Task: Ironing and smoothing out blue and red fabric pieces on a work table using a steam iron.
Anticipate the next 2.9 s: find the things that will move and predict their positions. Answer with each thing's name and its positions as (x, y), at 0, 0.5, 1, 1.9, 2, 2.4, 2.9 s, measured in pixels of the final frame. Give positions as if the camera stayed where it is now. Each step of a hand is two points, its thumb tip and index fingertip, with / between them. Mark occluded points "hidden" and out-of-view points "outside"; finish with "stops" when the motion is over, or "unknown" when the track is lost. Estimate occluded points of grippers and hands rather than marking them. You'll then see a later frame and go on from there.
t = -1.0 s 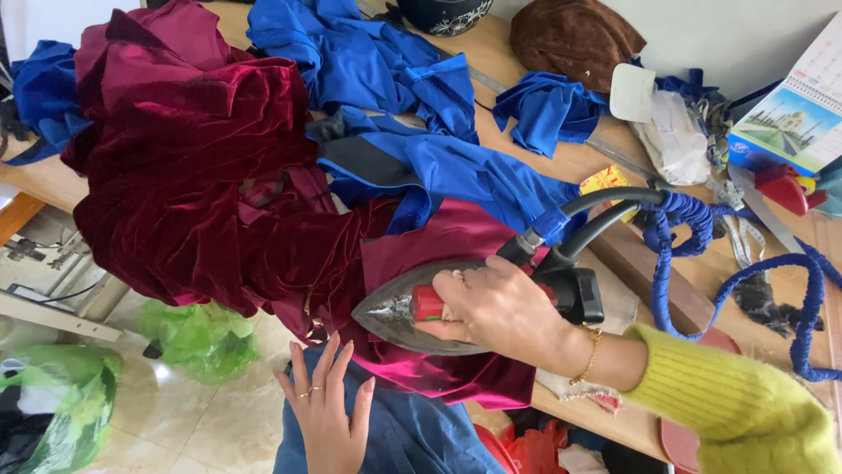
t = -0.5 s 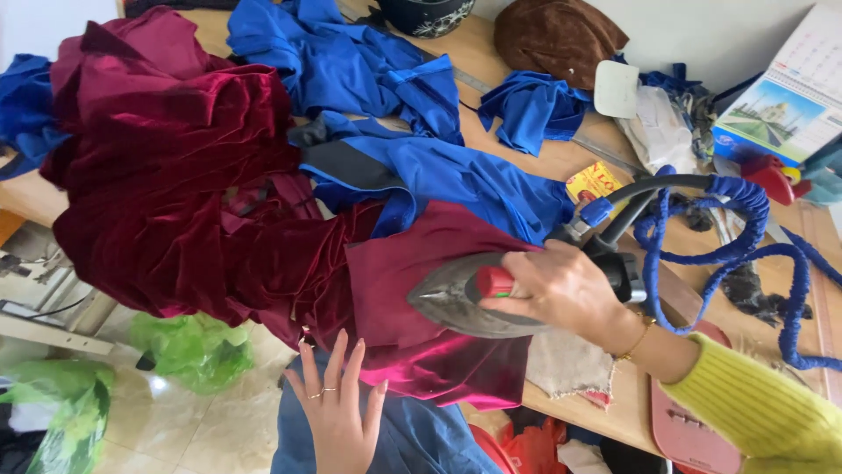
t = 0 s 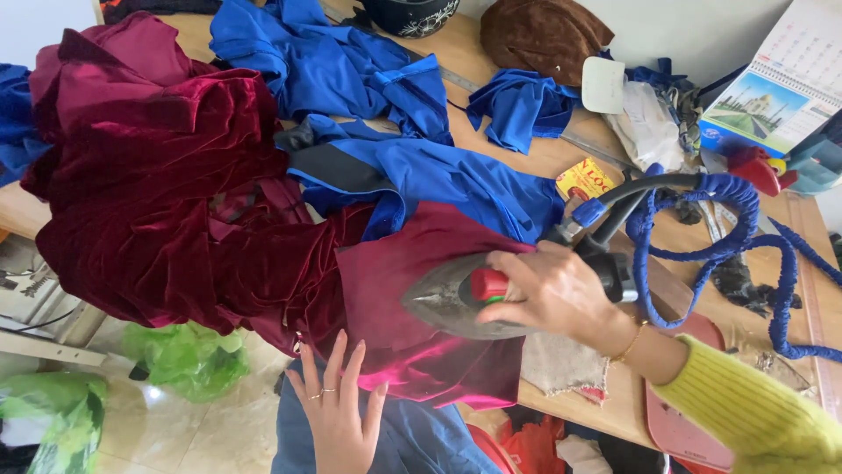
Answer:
steam iron with red handle: (513, 294) (483, 301) (433, 323) (499, 299) (498, 300) (555, 344) (705, 398)
left hand: (384, 382)/(363, 346) (379, 384)/(354, 349) (359, 393)/(330, 358) (386, 383)/(365, 350) (387, 383)/(366, 350) (406, 373)/(390, 342) (444, 343)/(444, 331)
right hand: (480, 317)/(501, 268) (446, 319)/(489, 292) (379, 352)/(422, 319) (460, 314)/(504, 292) (463, 320)/(502, 290) (532, 356)/(552, 332) (683, 391)/(701, 369)

